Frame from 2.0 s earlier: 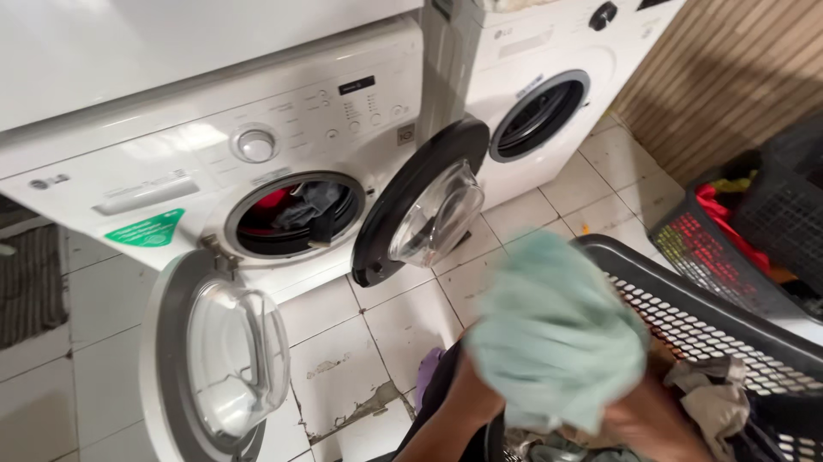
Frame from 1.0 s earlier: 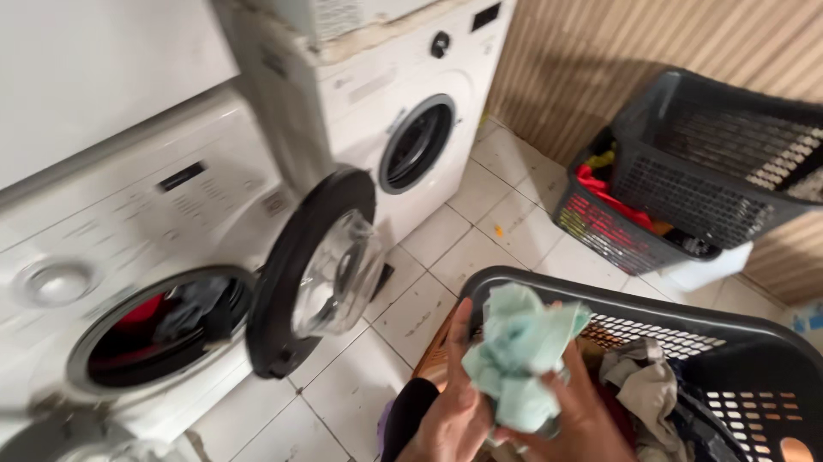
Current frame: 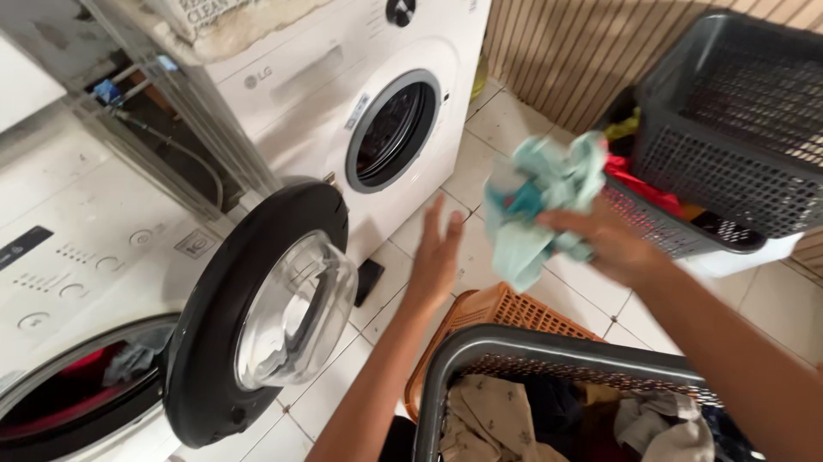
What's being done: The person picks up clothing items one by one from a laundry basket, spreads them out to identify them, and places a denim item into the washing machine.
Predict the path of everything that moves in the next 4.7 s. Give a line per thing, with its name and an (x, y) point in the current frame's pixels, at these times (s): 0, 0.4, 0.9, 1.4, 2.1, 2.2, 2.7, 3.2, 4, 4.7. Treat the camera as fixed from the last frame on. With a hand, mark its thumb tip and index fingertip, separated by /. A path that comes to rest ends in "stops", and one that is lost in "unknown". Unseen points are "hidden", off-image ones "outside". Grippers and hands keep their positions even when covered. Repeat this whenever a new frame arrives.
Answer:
mint green garment: (540, 205) (585, 313) (366, 164) stops
left hand: (457, 216)/(442, 196) (456, 230)/(441, 222) (423, 228)/(408, 213) (516, 373)/(476, 278) outside/(567, 427) outside/(611, 447) outside outside outside outside
right hand: (543, 221)/(538, 190) (588, 321)/(587, 262) (450, 171)/(476, 136) (571, 350)/(584, 296) outside outside outside outside outside outside

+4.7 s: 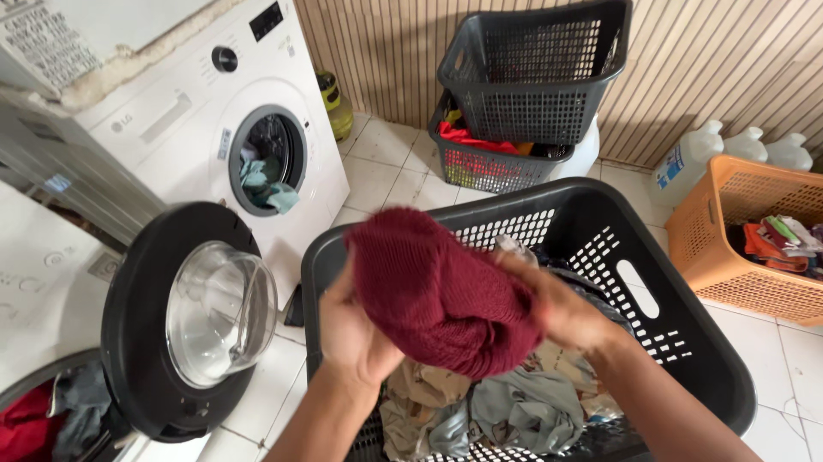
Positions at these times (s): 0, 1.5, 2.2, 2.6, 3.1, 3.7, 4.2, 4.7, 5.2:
maroon knit beanie: (437, 295) (468, 299) (491, 305) (494, 274) (438, 328) (469, 277) (470, 288) (444, 300) (429, 354)
left hand: (363, 253)/(384, 245) (385, 302)/(382, 273) (423, 269)/(407, 270) (448, 303)/(417, 231) (428, 263)/(439, 268) (389, 255)/(415, 251) (413, 279)/(431, 265) (397, 297)/(424, 260) (350, 291)/(378, 288)
right hand: (503, 315)/(471, 253) (552, 264)/(545, 244) (532, 263)/(526, 215) (519, 253)/(498, 231) (521, 273)/(511, 221) (532, 220)/(503, 221) (478, 287)/(490, 241) (496, 272)/(474, 260) (502, 429)/(501, 395)

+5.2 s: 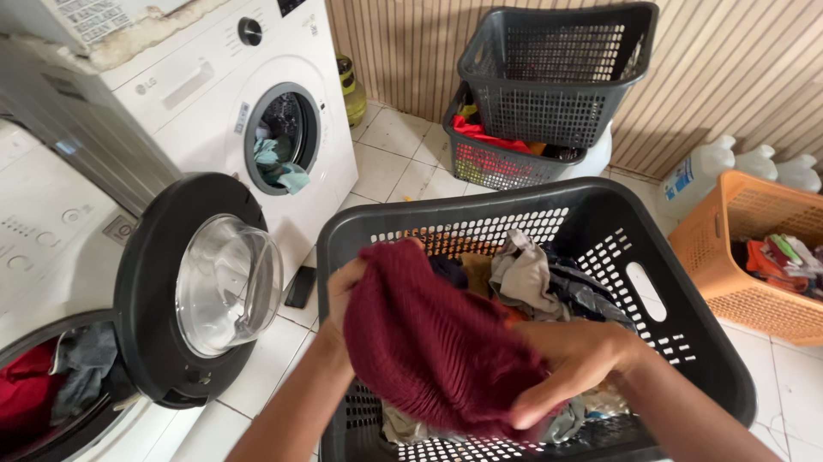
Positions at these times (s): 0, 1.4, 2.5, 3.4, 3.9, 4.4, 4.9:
maroon knit beanie: (437, 344) (450, 243) (44, 401) stops
beige patterned garment: (432, 361) (432, 361) (432, 361) (432, 361) (455, 346) (534, 280) (508, 331)
left hand: (378, 270)/(406, 269) (409, 327)/(358, 246) outside (412, 325)/(374, 266) (457, 337)/(446, 282) (460, 275)/(482, 267) (478, 331)/(468, 259)
right hand: (511, 418)/(509, 387) (445, 214)/(436, 203) outside/(85, 454) (463, 330)/(452, 310) (467, 392)/(472, 367) (551, 223)/(577, 190) (518, 278)/(520, 267)

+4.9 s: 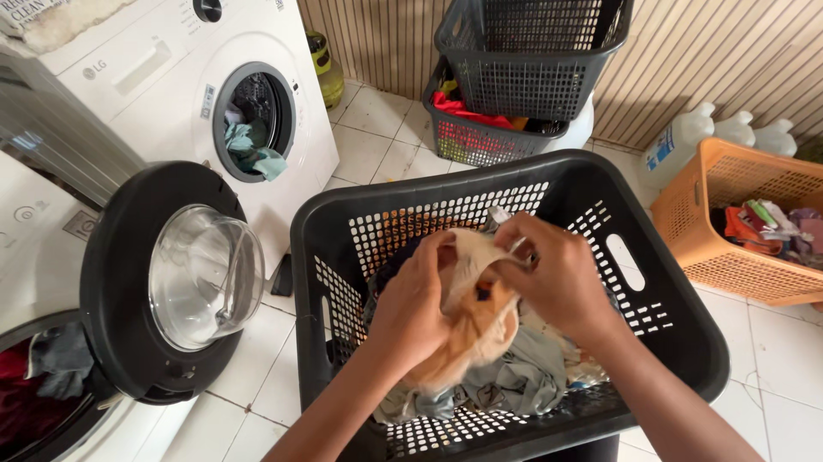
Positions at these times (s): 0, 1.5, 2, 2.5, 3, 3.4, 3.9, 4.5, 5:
beige patterned garment: (469, 308) (454, 319) (458, 285) (466, 291) (499, 309) (502, 282) (505, 261) (524, 260) (488, 289)
left hand: (458, 312)/(445, 240) (393, 372)/(376, 360) (417, 344)/(401, 309) (428, 255)/(424, 220) (488, 290)/(474, 250) (473, 263)/(459, 266) (470, 242)/(456, 213) (495, 263)/(466, 248) (452, 212)/(470, 237)
right hand: (495, 257)/(498, 245) (504, 334)/(507, 326) (523, 356)/(519, 337) (506, 256)/(488, 233) (499, 258)/(486, 232) (564, 229)/(576, 212) (527, 212)/(525, 214) (529, 204)/(524, 208) (501, 247)/(518, 221)

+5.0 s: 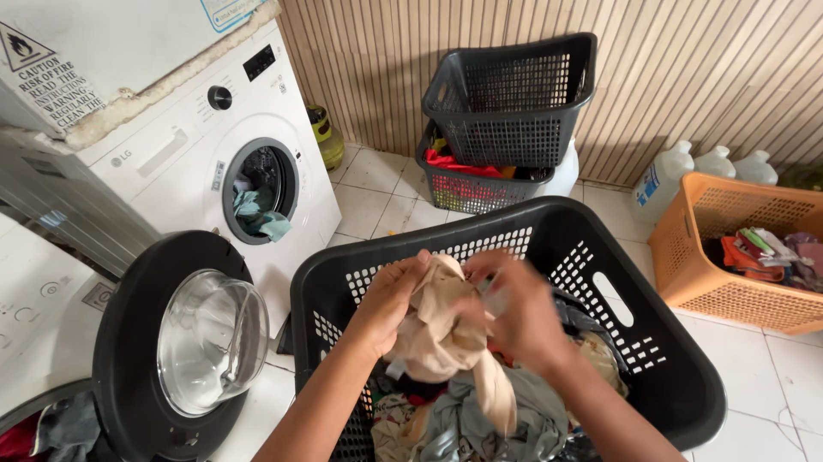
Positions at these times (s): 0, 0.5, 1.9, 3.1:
beige patterned garment: (447, 327) (390, 308) (387, 392) (445, 312)
left hand: (421, 257)/(441, 279) (357, 224)/(368, 253) (350, 357)/(383, 370) (416, 266)/(441, 266)
right hand: (463, 287)/(475, 262) (510, 246)/(515, 231) (425, 406)/(399, 352) (490, 284)/(487, 272)

